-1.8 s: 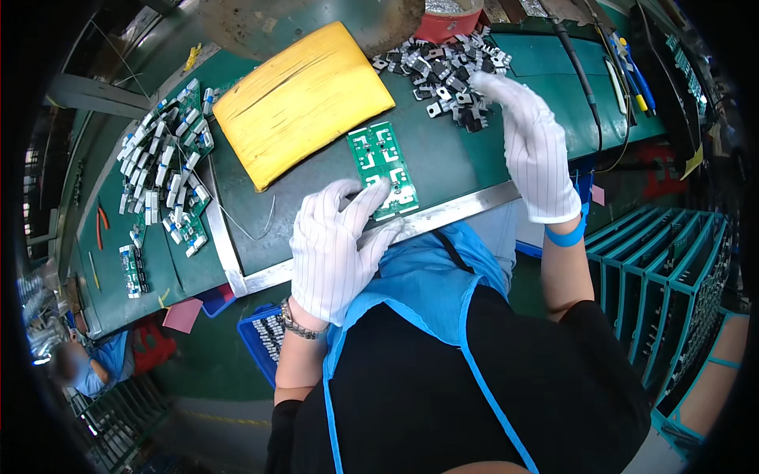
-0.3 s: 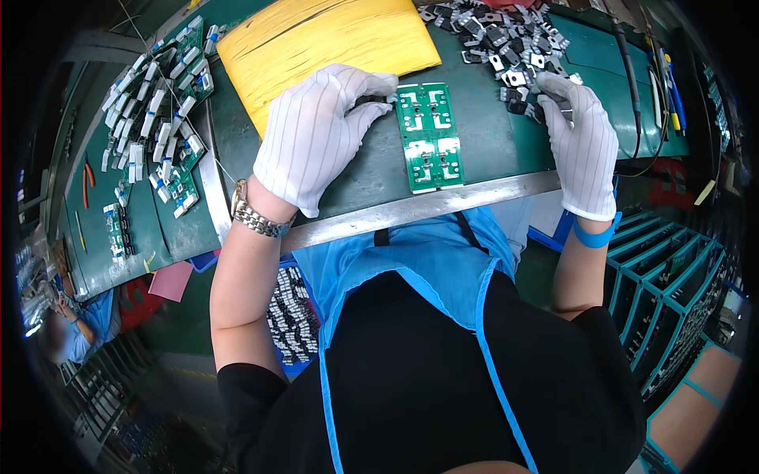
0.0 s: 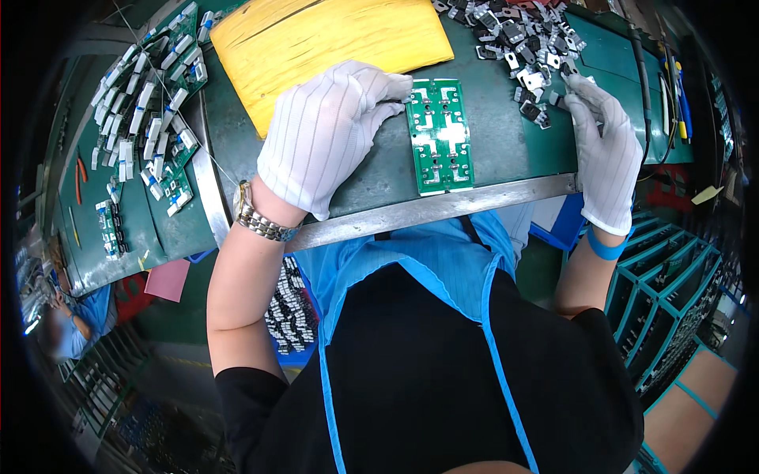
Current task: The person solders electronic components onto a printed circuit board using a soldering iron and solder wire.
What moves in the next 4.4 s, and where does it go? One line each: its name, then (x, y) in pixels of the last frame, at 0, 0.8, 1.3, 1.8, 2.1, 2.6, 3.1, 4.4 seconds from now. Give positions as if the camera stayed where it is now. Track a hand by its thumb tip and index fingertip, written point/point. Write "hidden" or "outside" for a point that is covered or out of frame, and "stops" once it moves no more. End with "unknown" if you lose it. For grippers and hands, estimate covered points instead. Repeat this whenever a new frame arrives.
black transistor with metal tab: (560, 102) (476, 95) (465, 94) stops
right hand: (573, 99)/(575, 84) (492, 111)/(482, 86) (485, 105)/(473, 84) stops

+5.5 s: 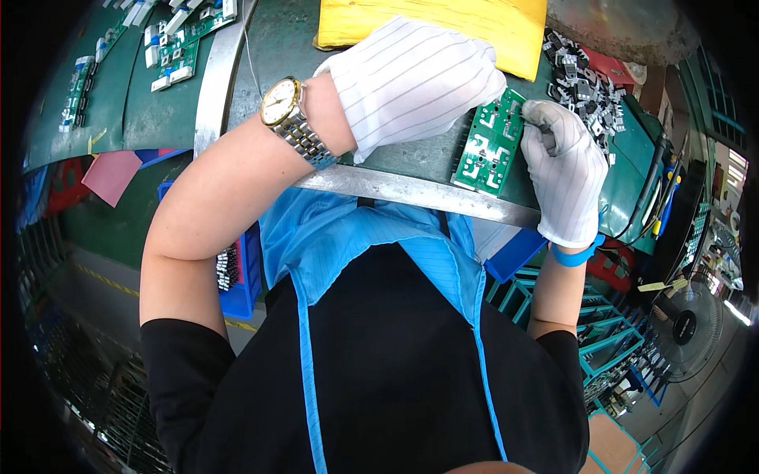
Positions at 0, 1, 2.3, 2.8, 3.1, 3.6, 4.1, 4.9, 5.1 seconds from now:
left hand: (460, 85)/(477, 83) (472, 88)/(477, 84) (455, 87)/(475, 82) (459, 88)/(477, 82) (456, 87)/(476, 83) (480, 92)/(492, 65) (478, 93)/(480, 72) (479, 94)/(486, 75) (473, 85)/(467, 67)

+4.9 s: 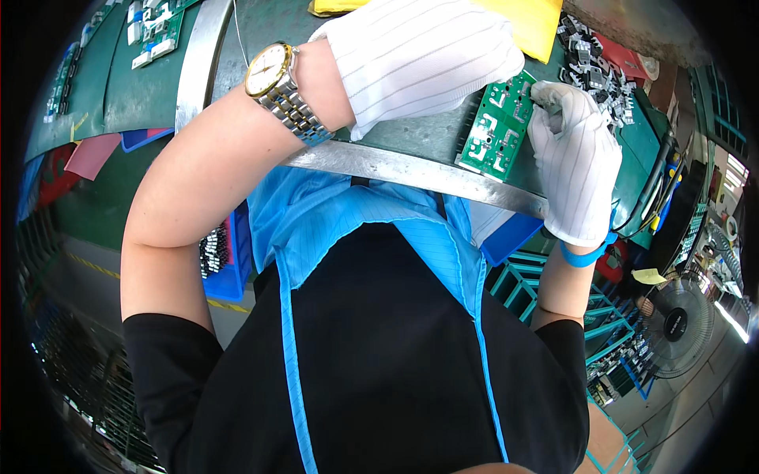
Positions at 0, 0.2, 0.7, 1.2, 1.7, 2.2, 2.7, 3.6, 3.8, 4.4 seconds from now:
black transistor with metal tab: hidden hidden hidden (542, 99) (569, 105) (568, 112) (556, 111) (548, 122) (558, 115) (542, 124)
left hand: (490, 72)/(498, 53) (484, 62)/(478, 43) (492, 73)/(489, 62) (491, 74)/(489, 63) (510, 107)/(572, 75) (484, 127)/(535, 102) (530, 105)/(545, 78) (525, 112)/(540, 89) (533, 113)/(551, 90) (522, 122)/(543, 103)
right hand: (539, 112)/(540, 94) (545, 109)/(541, 94) (546, 110)/(541, 99) (541, 109)/(550, 81) (573, 114)/(592, 71) (545, 117)/(611, 84) (543, 136)/(593, 99) (548, 154)/(581, 103) (541, 151)/(582, 105) (532, 156)/(571, 111)

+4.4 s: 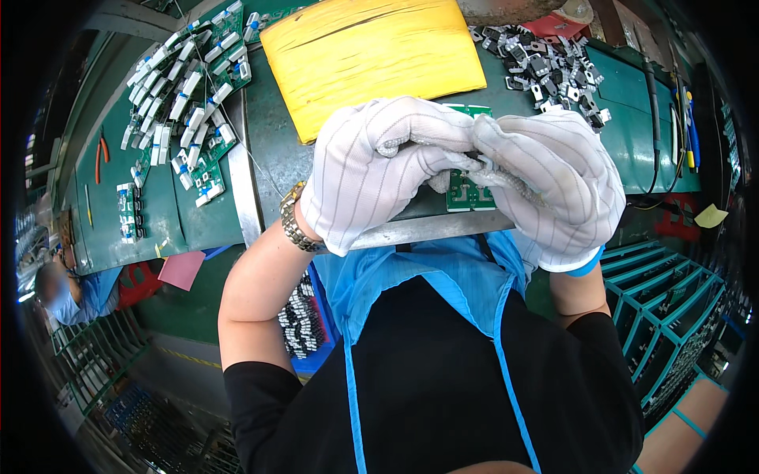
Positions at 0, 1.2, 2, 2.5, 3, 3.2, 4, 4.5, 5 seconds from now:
black transistor with metal tab: (476, 155) (504, 119) (499, 120) (498, 121) (498, 119) (498, 120) (496, 121) (501, 122) hidden
left hand: (460, 162)/(467, 138) (438, 127)/(442, 110) (421, 126)/(449, 114) (417, 130)/(448, 115) (417, 127)/(449, 113) (418, 128)/(449, 115) (417, 131)/(445, 115) (417, 113)/(438, 93) (415, 132)/(443, 123)
right hand: (490, 181)/(480, 135) (506, 128)/(504, 95) (514, 128)/(498, 102) (517, 129)/(497, 103) (521, 125)/(496, 101) (522, 123)/(494, 101) (519, 131)/(494, 104) (506, 133)/(497, 99) (507, 150)/(495, 128)

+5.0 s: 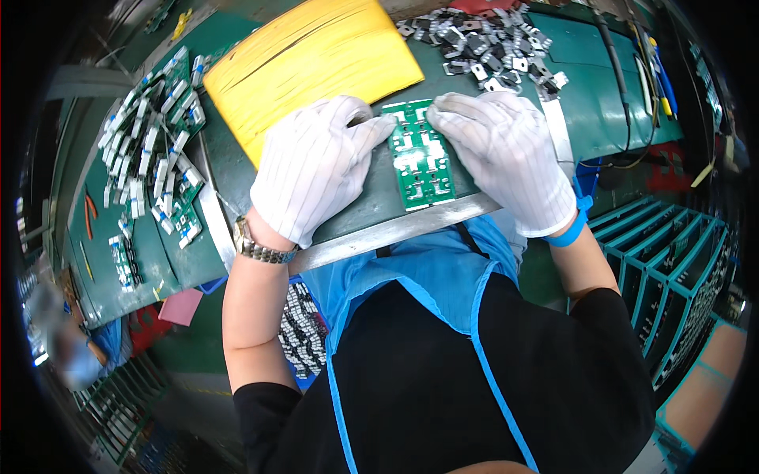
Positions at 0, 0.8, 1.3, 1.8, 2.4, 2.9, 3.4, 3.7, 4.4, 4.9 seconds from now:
black transistor with metal tab: hidden hidden (515, 129) hidden hidden (386, 146) (383, 147) (383, 149) (384, 149) (375, 152)
black transistor with metal tab: hidden (509, 124) (527, 129) (531, 128) (539, 135) (446, 133) (443, 133) (445, 134) stops
left hand: (362, 142)/(387, 127) (489, 142)/(482, 100) (494, 129)/(495, 114) (513, 146)/(502, 124) (480, 144)/(479, 136) (382, 151)/(371, 135) (375, 159)/(378, 140) (375, 160)/(381, 140) (380, 157)/(383, 143) (356, 134)/(368, 118)
right hand: (459, 138)/(440, 119) (507, 140)/(518, 87) (524, 138)/(530, 89) (542, 132)/(539, 116) (539, 141)/(540, 120) (467, 144)/(452, 125) (467, 147)/(451, 127) (468, 145)/(452, 127) (467, 143)/(454, 122) (458, 118)/(443, 95)

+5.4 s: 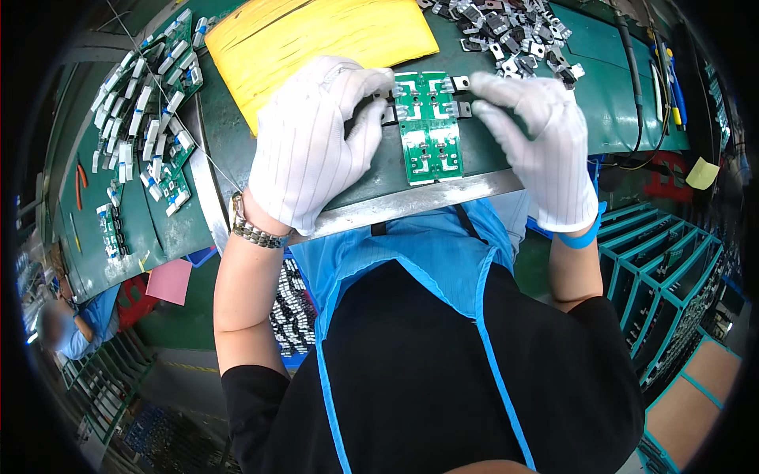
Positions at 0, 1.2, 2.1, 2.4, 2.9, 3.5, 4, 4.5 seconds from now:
black transistor with metal tab: hidden hidden hidden hidden hidden (396, 110) (378, 148) (395, 140)
black transistor with metal tab: hidden hidden hidden hidden (526, 104) (513, 98) (456, 131) (457, 133)
left hand: (376, 104)/(387, 84) (393, 134)/(396, 101) (388, 122)/(396, 85) (420, 120)/(438, 83) (501, 88)/(467, 64) (397, 106)/(409, 73) (372, 157)/(367, 146) (378, 155)/(387, 137)
right hand: (485, 109)/(484, 84) (466, 123)/(457, 100) (539, 73)/(539, 51) (521, 98)/(524, 73) (539, 119)/(555, 94) (518, 109)/(524, 92) (478, 142)/(469, 126) (474, 145)/(463, 129)

